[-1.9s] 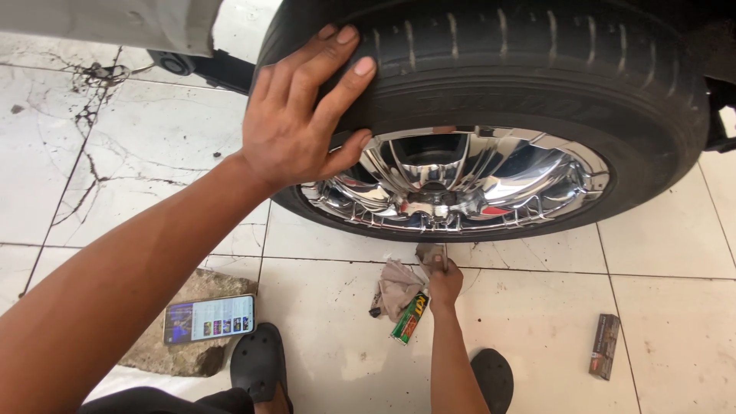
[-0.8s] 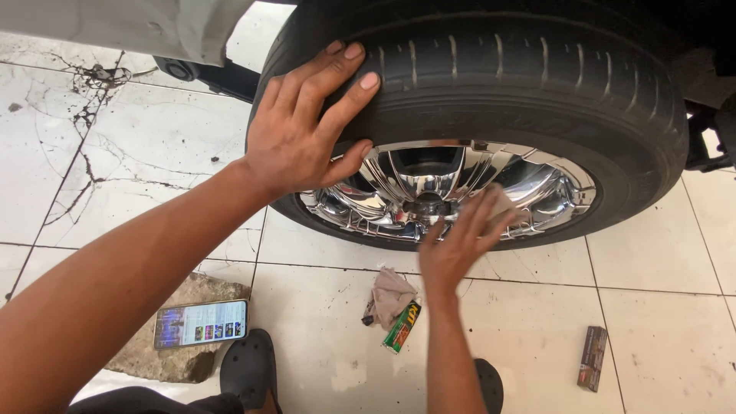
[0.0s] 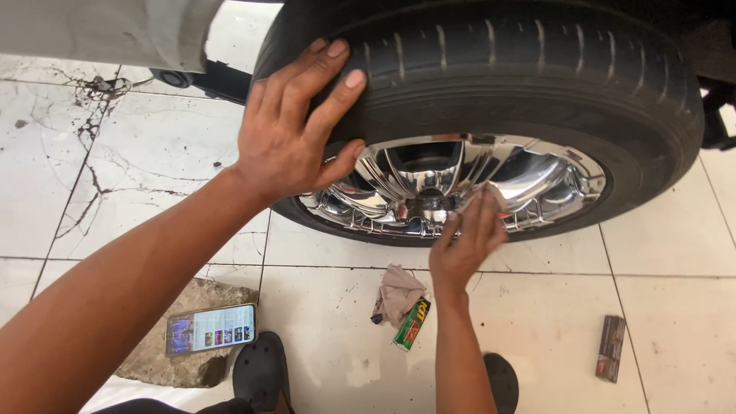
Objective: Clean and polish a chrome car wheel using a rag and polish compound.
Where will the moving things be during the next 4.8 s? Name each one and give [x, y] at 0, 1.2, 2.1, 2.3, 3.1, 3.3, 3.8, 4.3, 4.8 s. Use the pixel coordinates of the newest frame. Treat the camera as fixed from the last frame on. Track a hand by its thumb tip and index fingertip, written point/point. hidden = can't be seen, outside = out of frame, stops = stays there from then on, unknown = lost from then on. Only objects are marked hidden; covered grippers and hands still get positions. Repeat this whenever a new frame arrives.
brown polishing rag: [488, 207] [505, 213] [466, 226] [483, 223] [515, 210] [497, 219] [479, 222] [504, 214] [500, 215]
right hand: [459, 213]/[480, 193] [492, 215]/[517, 193] [448, 231]/[484, 211] [464, 235]/[494, 208] [484, 239]/[522, 200] [484, 230]/[519, 198] [468, 232]/[489, 211] [481, 232]/[520, 199] [482, 231]/[517, 200]

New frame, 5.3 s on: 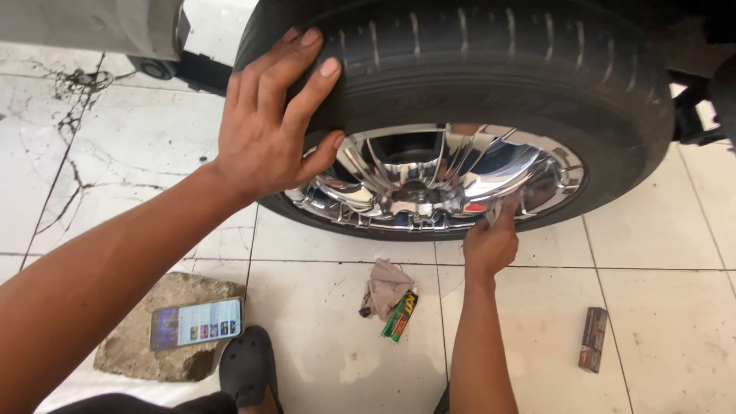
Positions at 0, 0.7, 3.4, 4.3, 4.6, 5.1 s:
brown polishing rag: [497, 210] [518, 221] [500, 208] [483, 237] [486, 235] [469, 232]
left hand: [334, 131]/[327, 73] [334, 143]/[343, 90] [334, 137]/[335, 95] [335, 143]/[330, 86] stops
right hand: [483, 228]/[517, 197] [518, 206]/[512, 211] [513, 191]/[494, 189] [480, 228]/[471, 234] [477, 230]/[478, 229] [446, 233]/[464, 215]

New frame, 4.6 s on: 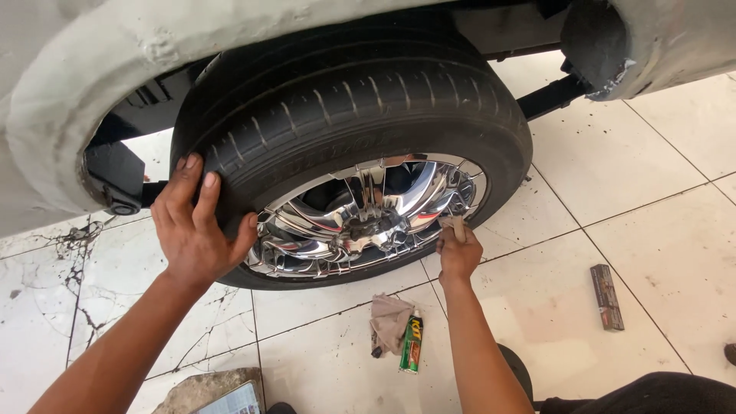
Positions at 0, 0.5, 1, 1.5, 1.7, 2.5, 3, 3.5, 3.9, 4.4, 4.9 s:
brown polishing rag: [454, 227] [439, 230] [442, 226] [449, 226] [456, 221] [460, 224] [458, 217] [459, 221] stops
right hand: [444, 225]/[446, 224] [417, 239]/[430, 217] [424, 234]/[431, 216] [443, 219]/[444, 221] [447, 217]/[448, 218] [451, 218]/[453, 218] [446, 210]/[447, 213] [446, 210]/[449, 212] [447, 211]/[448, 214] stops

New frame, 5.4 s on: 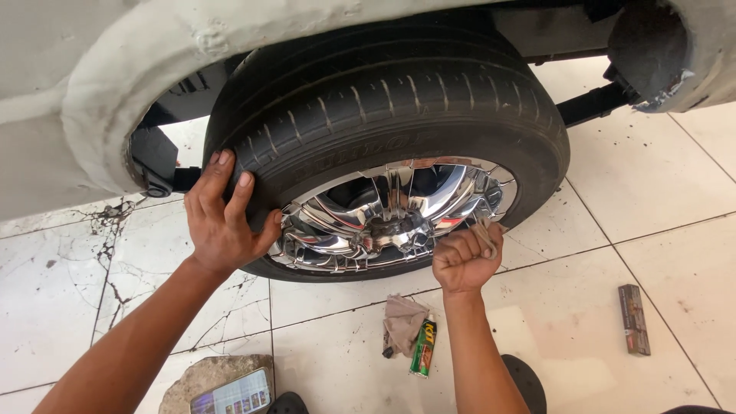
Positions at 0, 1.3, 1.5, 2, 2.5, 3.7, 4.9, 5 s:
brown polishing rag: [483, 236] [462, 205] [429, 193] [455, 231] [443, 185] [435, 178] [501, 234] [499, 239]
right hand: [495, 222]/[489, 253] [445, 196]/[449, 208] [417, 203]/[427, 189] [467, 250]/[447, 242] [453, 179]/[453, 175] [452, 156]/[462, 140] [514, 217]/[563, 170] [510, 227]/[553, 190]

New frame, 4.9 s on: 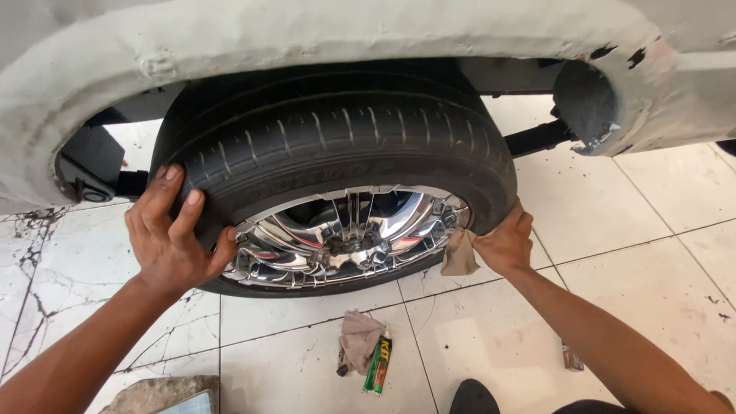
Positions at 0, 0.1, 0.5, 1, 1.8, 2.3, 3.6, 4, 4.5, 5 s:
brown polishing rag: [459, 253] [457, 258] [449, 262] [460, 226] [342, 225] [339, 221] [364, 216] [243, 248] [256, 250] [328, 232]
right hand: [471, 238]/[515, 195] [468, 247]/[506, 212] [458, 248]/[496, 225] [466, 189]/[525, 135] [354, 194]/[376, 116] [332, 191]/[364, 110] [355, 194]/[402, 100] [266, 180]/[213, 170] [242, 198]/[212, 179] [326, 194]/[284, 189]

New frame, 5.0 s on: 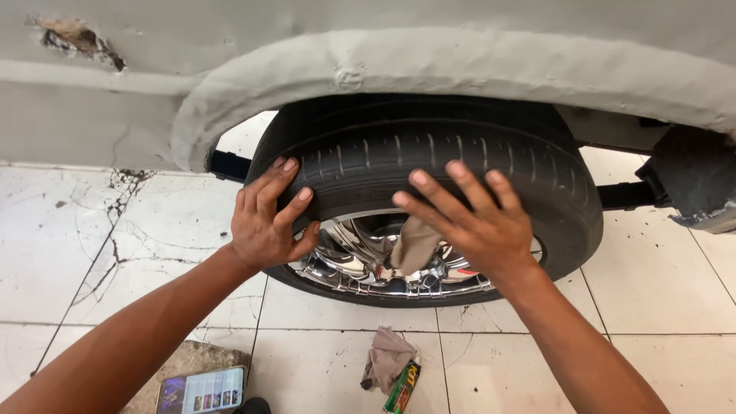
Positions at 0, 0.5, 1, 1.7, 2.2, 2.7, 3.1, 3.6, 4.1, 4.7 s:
brown polishing rag: [415, 244] [371, 246] [495, 249] [521, 348] [506, 301] [499, 256] [479, 267] [474, 258] [467, 268] [427, 274]
right hand: [419, 207]/[388, 195] [366, 194]/[328, 186] [500, 218]/[546, 195] [527, 311]/[514, 310] [516, 292]/[521, 288] [478, 267]/[496, 240] [457, 272]/[502, 239] [443, 268]/[498, 243] [442, 277]/[498, 247] [397, 288]/[424, 263]

